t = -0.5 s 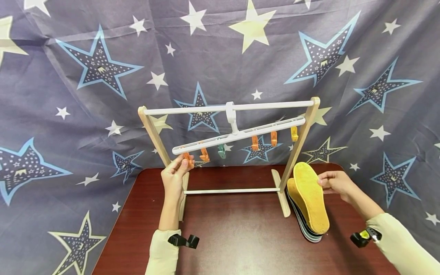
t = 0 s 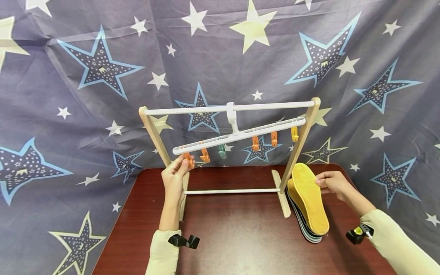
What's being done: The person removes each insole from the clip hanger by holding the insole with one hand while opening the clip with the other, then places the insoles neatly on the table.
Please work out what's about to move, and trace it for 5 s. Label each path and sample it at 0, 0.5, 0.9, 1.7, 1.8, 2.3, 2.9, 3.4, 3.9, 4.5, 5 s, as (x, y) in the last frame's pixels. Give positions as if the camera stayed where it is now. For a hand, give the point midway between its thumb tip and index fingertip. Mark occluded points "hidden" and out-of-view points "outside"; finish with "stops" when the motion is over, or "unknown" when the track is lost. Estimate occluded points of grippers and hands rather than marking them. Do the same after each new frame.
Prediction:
right hand: (306, 182) (305, 182) (303, 184) (302, 185) (303, 186) (302, 187) stops

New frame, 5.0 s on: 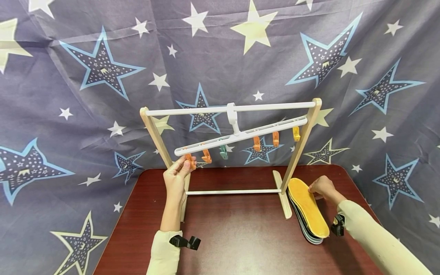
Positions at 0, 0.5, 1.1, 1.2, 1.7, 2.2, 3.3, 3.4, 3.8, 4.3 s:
left hand: (184, 157) (185, 157) (185, 157) (185, 157) (184, 156) (182, 154) (175, 151) (175, 151) (174, 151) (177, 158)
right hand: (303, 190) (303, 191) (304, 192) (304, 192) (304, 192) (304, 192) (304, 190) (304, 190) (304, 188) (298, 171)

